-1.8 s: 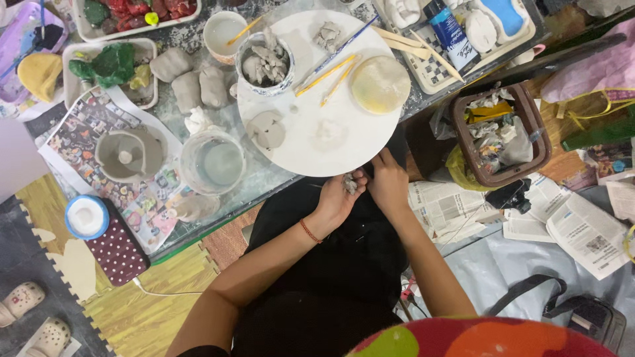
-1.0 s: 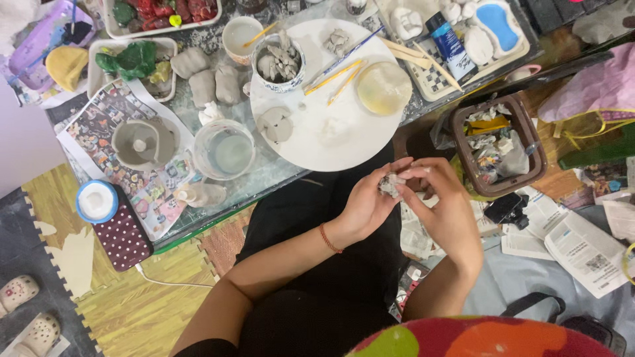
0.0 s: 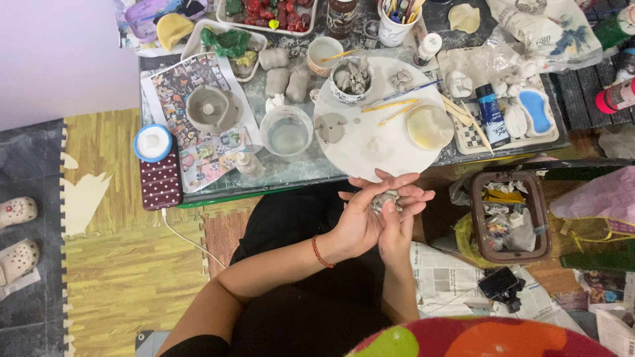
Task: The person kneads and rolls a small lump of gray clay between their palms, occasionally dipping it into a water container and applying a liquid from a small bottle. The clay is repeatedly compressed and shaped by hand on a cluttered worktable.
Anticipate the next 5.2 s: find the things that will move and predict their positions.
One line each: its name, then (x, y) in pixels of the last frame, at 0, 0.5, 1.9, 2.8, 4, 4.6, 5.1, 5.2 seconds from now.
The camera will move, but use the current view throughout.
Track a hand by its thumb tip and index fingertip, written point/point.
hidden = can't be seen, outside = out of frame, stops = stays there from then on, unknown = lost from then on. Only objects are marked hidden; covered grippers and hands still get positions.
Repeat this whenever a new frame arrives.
small gray clay lump: (385, 202) (357, 205) (245, 189) (265, 187) (284, 172) (361, 159) (362, 168) (361, 168)
clear plastic water cup: (287, 131) (287, 131) (294, 142) (292, 149) (286, 131) (292, 129) stops
left hand: (389, 183)/(417, 179) (354, 187)/(382, 173) (221, 173)/(238, 143) (246, 169)/(261, 139) (270, 148)/(296, 116) (356, 136)/(387, 117) (355, 144)/(387, 131) (354, 143)/(388, 129)
right hand: (385, 203)/(386, 177) (364, 210)/(351, 181) (309, 134)/(303, 120) (315, 143)/(303, 119) (317, 138)/(317, 129) (358, 153)/(374, 130) (368, 166)/(360, 156) (367, 169)/(362, 155)

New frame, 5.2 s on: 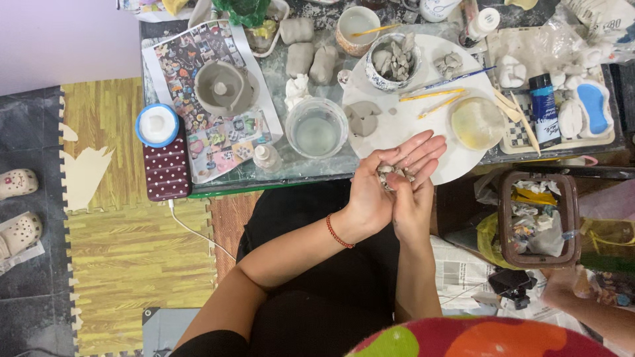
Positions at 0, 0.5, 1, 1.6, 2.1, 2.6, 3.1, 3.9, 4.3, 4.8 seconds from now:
small gray clay lump: (394, 177) (399, 184) (405, 181) (403, 194) (401, 188) (398, 205) (405, 192) (402, 202) (412, 204) (404, 214)
left hand: (392, 152)/(432, 135) (397, 144)/(425, 130) (406, 162)/(438, 149) (415, 168)/(452, 162) (409, 159)/(446, 154) (407, 157)/(398, 186) (409, 158)/(410, 191) (410, 169)/(446, 185) (418, 173)/(451, 174) (378, 194)/(377, 183)
right hand: (399, 175)/(393, 158) (401, 181)/(391, 147) (416, 187)/(406, 152) (409, 183)/(407, 163) (406, 184)/(402, 158) (387, 218)/(405, 165) (400, 208)/(413, 172) (401, 203)/(409, 175) (406, 209)/(413, 167) (411, 206)/(404, 174)

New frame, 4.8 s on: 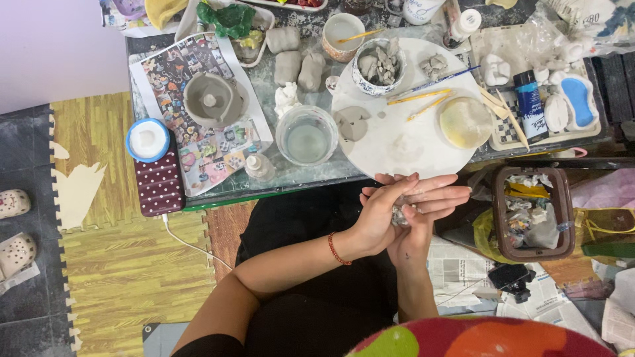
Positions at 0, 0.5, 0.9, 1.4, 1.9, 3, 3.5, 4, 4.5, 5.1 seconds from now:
small gray clay lump: (400, 214) (393, 203) (398, 199) (395, 207) (393, 219) (388, 207) (385, 214) (386, 201) (389, 208) (395, 218)
left hand: (374, 195)/(372, 184) (393, 166)/(433, 170) (394, 167)/(427, 167) (377, 180)/(416, 165) (405, 182)/(456, 185) (397, 176)/(431, 147) (365, 165)/(435, 157) (386, 162)/(425, 159) (386, 171)/(426, 171) (383, 164)/(453, 168)
right hand: (406, 206)/(397, 175) (390, 204)/(394, 171) (390, 200)/(390, 167) (406, 209)/(380, 173) (397, 218)/(398, 182) (390, 203)/(381, 175) (387, 211)/(399, 175) (374, 212)/(392, 176) (393, 218)/(397, 178) (396, 224)/(407, 189)

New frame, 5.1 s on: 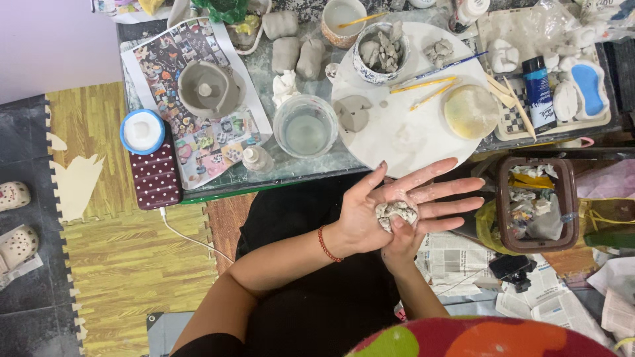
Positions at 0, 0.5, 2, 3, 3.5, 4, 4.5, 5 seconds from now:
small gray clay lump: (395, 214) (394, 196) (387, 216) (392, 210) (395, 202) (392, 203) (388, 204) (394, 210)
left hand: (383, 160)/(455, 163) (399, 158)/(430, 140) (393, 204)/(431, 153) (402, 190)/(430, 159) (427, 208)/(450, 189) (426, 208)/(443, 172) (392, 179)/(438, 156) (398, 177)/(438, 168)
right hand: (396, 219)/(408, 183) (379, 202)/(380, 164) (400, 210)/(377, 174) (394, 209)/(391, 166) (410, 204)/(426, 203) (414, 201)/(420, 195) (392, 206)/(420, 193) (388, 203)/(386, 180)

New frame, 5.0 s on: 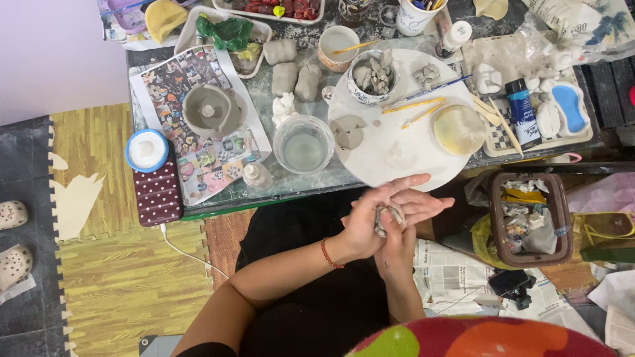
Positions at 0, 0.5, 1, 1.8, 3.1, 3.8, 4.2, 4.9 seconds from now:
small gray clay lump: (388, 219) (384, 212) (390, 213) (388, 208) (408, 186) (205, 201) (193, 171) (208, 162)
maroon polka-dot phone with round blue attachment: (155, 178) (155, 178) (155, 178) (155, 178) (155, 178) (155, 178) (143, 173) (143, 169)
left hand: (391, 187)/(428, 179) (383, 166)/(418, 164) (386, 176)/(431, 187) (392, 169)/(424, 172) (409, 191)/(406, 186) (176, 227)/(178, 221) (169, 190)/(106, 169) (177, 182)/(90, 170)
right hand: (383, 213)/(380, 191) (381, 214)/(381, 183) (380, 224)/(390, 196) (382, 211)/(377, 191) (420, 192)/(426, 175) (208, 188)/(192, 188) (190, 154)/(192, 155) (209, 149)/(210, 149)

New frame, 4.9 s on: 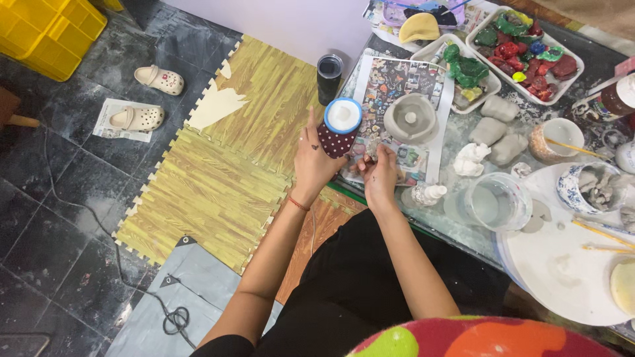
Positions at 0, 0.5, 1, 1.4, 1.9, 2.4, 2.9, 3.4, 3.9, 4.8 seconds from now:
small gray clay lump: (369, 156) (369, 152) (360, 153) (359, 153) (359, 154) (360, 151) (358, 152) (358, 152) (359, 154) (414, 211)
maroon polka-dot phone with round blue attachment: (338, 131) (343, 127) (343, 126) (342, 126) (345, 128) (344, 128) (343, 127) (342, 126) (341, 127) (341, 149)
left hand: (347, 156)/(308, 107) (347, 153)/(316, 98) (349, 152)/(317, 98) (348, 150)/(317, 98) (348, 152)/(325, 98) (349, 153)/(331, 99) (348, 154)/(331, 100) (347, 152)/(321, 100) (347, 151)/(317, 101) (408, 185)/(440, 165)
right hand: (380, 147)/(378, 147) (378, 144)/(373, 147) (371, 141)/(359, 132) (368, 146)/(355, 134) (368, 147)/(355, 137) (368, 146)/(355, 135) (366, 146)/(354, 135) (366, 147)/(353, 133) (364, 148)/(352, 135) (415, 217)/(430, 197)

